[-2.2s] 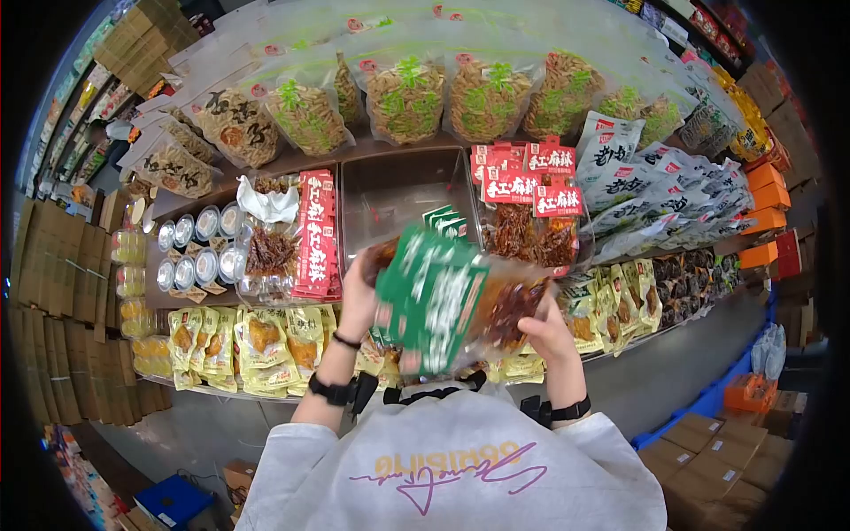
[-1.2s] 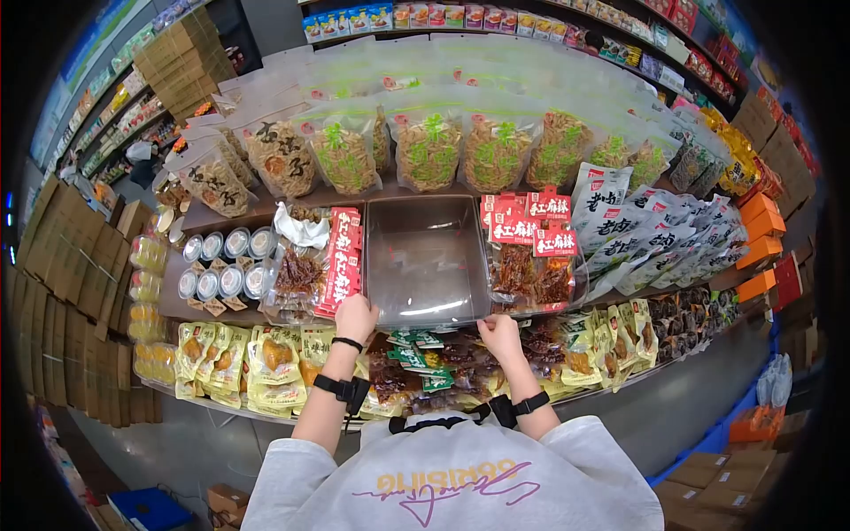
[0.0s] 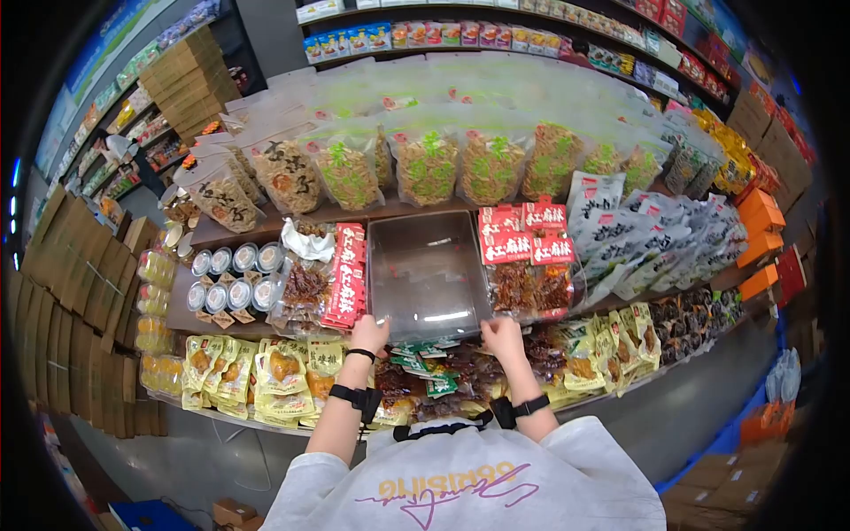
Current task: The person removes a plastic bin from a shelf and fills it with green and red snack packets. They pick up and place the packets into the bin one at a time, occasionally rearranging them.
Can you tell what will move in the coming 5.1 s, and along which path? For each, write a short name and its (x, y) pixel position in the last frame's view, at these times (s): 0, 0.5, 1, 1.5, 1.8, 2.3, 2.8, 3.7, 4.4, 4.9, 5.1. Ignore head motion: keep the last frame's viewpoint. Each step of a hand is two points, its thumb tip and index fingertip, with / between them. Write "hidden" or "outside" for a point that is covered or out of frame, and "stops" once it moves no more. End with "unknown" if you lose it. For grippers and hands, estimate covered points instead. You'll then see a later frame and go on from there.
clear plastic bin: (426, 276) (425, 279) (468, 270) (694, 439) (698, 522) hidden outside (702, 393) (400, 313) (440, 320) (437, 319)
left hand: (391, 319)/(377, 321) (381, 334)/(376, 312) (425, 405)/(397, 344) (630, 502)/(680, 504) outside outside outside (583, 365)/(612, 319) (333, 341)/(337, 328) (375, 345)/(363, 319) (378, 352)/(361, 320)
right hand: (482, 322)/(487, 331) (469, 328)/(458, 339) (506, 345)/(496, 330) (612, 348)/(613, 305) (648, 400)/(655, 360) (671, 503)/(679, 462) (616, 521)/(620, 501) (644, 376)/(656, 336) (497, 370)/(520, 317) (530, 357)/(524, 347) (521, 354)/(513, 348)

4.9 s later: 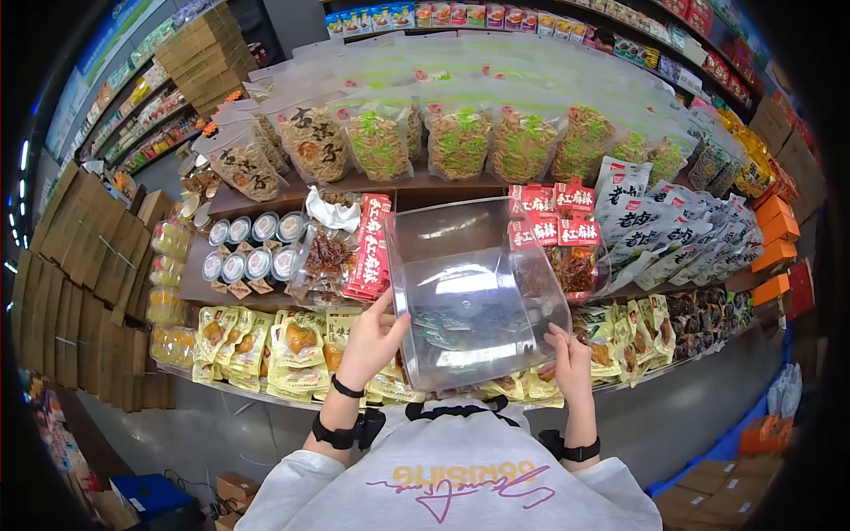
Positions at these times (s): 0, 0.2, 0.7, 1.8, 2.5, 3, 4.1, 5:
clear plastic bin: (475, 292) (472, 291) (450, 245) stops
green-topped snack packet: hidden hidden hidden hidden hidden hidden (467, 315) (445, 274)
left hand: (406, 316)/(393, 289) (409, 323)/(392, 290) (411, 328)/(387, 297) (491, 345)/(468, 318) (451, 321)/(448, 314) (428, 345)/(420, 325) (466, 381)/(470, 332) (381, 332)/(385, 330)
right hand: (558, 336)/(552, 326) (550, 333)/(541, 326) (510, 277)/(504, 274) (507, 278)/(510, 267) (490, 327)/(482, 314) (496, 317)/(492, 307) (501, 301)/(502, 281) (454, 273)/(442, 255)

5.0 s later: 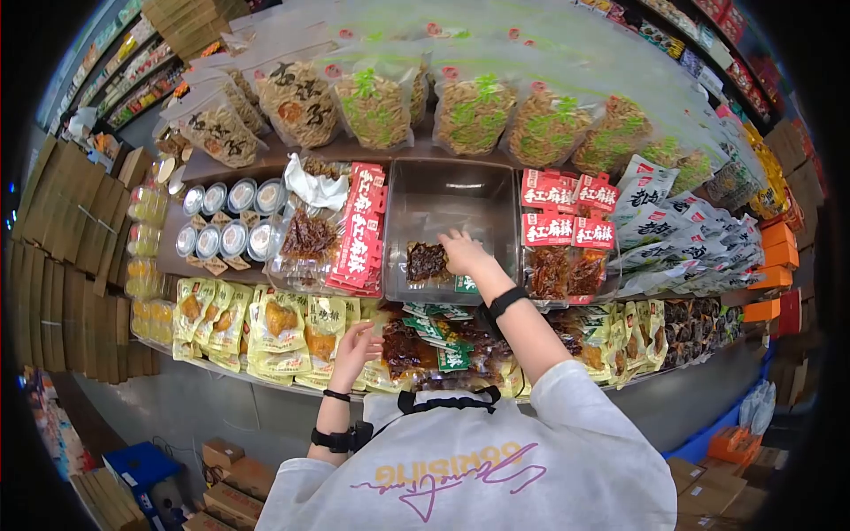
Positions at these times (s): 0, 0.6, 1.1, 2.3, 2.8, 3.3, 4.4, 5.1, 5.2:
green-topped snack packet: (442, 264) (436, 275) (451, 294) (451, 294) (451, 294) hidden hidden hidden hidden
green-topped snack packet: hidden hidden hidden (447, 360) (487, 226) (449, 249) (436, 268) stops
left hand: (367, 328)/(372, 324) (385, 336)/(361, 328) (405, 333)/(397, 330) (428, 377)/(434, 374) (372, 279)/(366, 269) (391, 346)/(376, 338) (388, 346)/(373, 346) (394, 279)/(433, 241) (387, 272)/(435, 238)
right hand: (452, 262)/(440, 239) (466, 272)/(457, 259) (556, 299)/(492, 298) (502, 359)/(502, 326) (523, 224)/(527, 221) (479, 256)/(479, 252) (453, 338)/(451, 335) (501, 270)/(493, 264) (505, 286)/(500, 280)

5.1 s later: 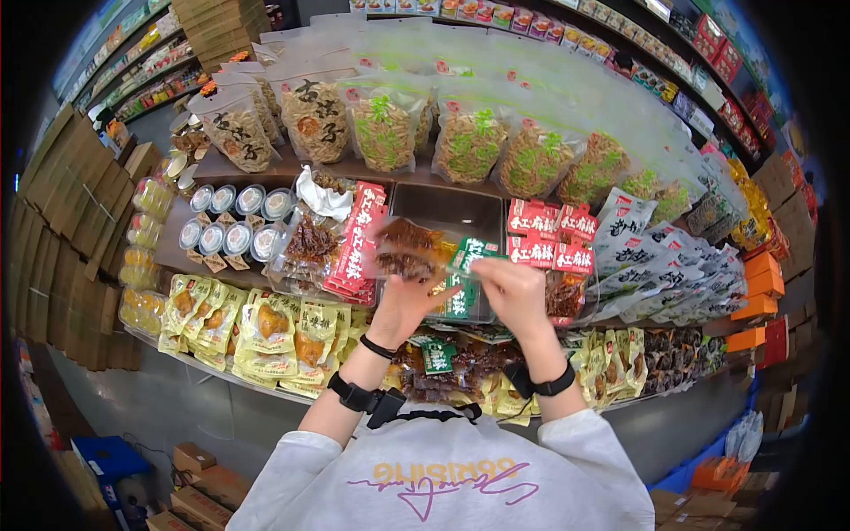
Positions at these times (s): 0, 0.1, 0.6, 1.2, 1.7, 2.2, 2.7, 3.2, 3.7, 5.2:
green-topped snack packet: (445, 295) (445, 295) (445, 295) (445, 295) (445, 295) (445, 295) (445, 295) (431, 276) (430, 267) (465, 299)
green-topped snack packet: (436, 255) (444, 254) (448, 281) (420, 327) (465, 224) (438, 242) stops
left hand: (393, 272)/(428, 247) (388, 263)/(430, 244) (388, 309)/(399, 262) (390, 337)/(407, 297) (382, 312)/(389, 302) (384, 322)/(392, 316) (430, 319)/(430, 302) (466, 318)/(456, 307) (447, 301)/(440, 282) (398, 385)/(397, 369)
right hand: (485, 272)/(479, 266) (489, 287)/(484, 280) (499, 305)/(524, 269) (461, 309)/(467, 283) (471, 230)/(479, 215) (459, 244)/(476, 234) (459, 250)/(472, 239) (467, 250)/(471, 236) (462, 259)/(472, 231) (489, 338)/(483, 324)

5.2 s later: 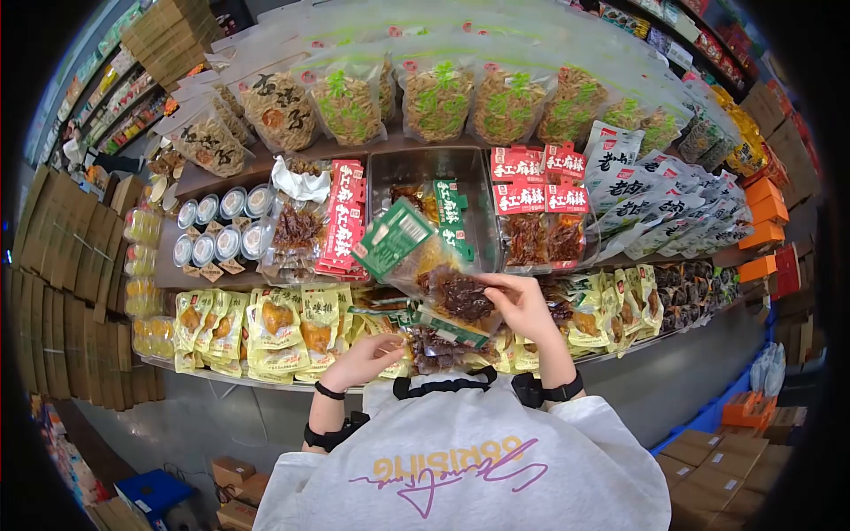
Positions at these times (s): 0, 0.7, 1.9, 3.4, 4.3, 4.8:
green-topped snack packet: (428, 269) (397, 252) (463, 206) (428, 254) stops
green-topped snack packet: hidden hidden (428, 351) (433, 300) (435, 319) (438, 332)
left hand: (403, 355)/(401, 339) (435, 340)/(374, 267) (389, 342)/(398, 309) (393, 308)/(401, 297) (414, 323)/(413, 311) (400, 335)/(407, 322)
right hand: (487, 290)/(478, 277) (461, 307)/(458, 284) (507, 236)/(500, 215) (485, 252)/(484, 245) (462, 340)/(466, 321) (490, 303)/(500, 287)

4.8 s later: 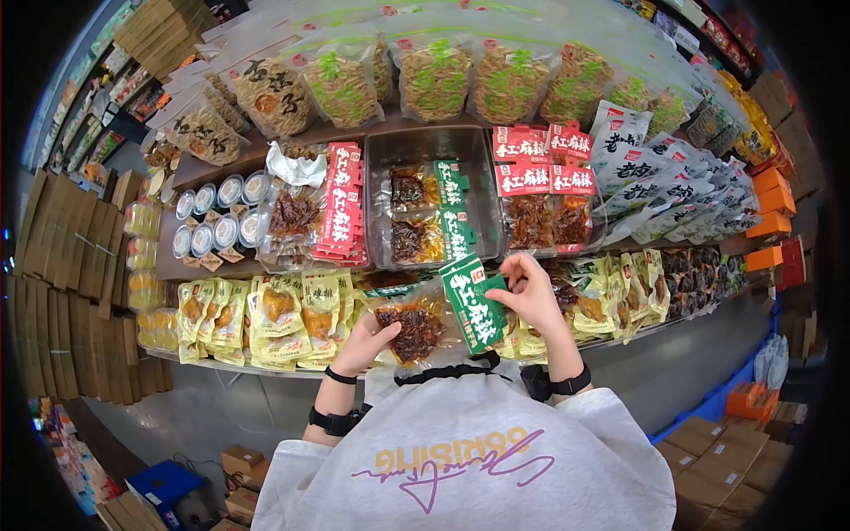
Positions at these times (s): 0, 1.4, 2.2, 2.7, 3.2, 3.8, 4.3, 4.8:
green-topped snack packet: (438, 319) (425, 212) (424, 180) stops
green-topped snack packet: hidden hidden hidden hidden (444, 316) (408, 311) (414, 311) (438, 322)
left hand: (399, 323)/(406, 309) (377, 276)/(368, 250) (375, 278)/(365, 253) (398, 269)/(392, 245) (410, 328)/(393, 324) (390, 307)/(402, 302) (349, 314)/(407, 306) (393, 324)/(402, 297)
right hand: (492, 289)/(503, 273) (455, 206)/(451, 184) (456, 180)/(464, 161) (445, 188)/(448, 161) (478, 323)/(473, 315) (443, 297)/(447, 295) (436, 324)/(431, 308) (473, 306)/(476, 271)

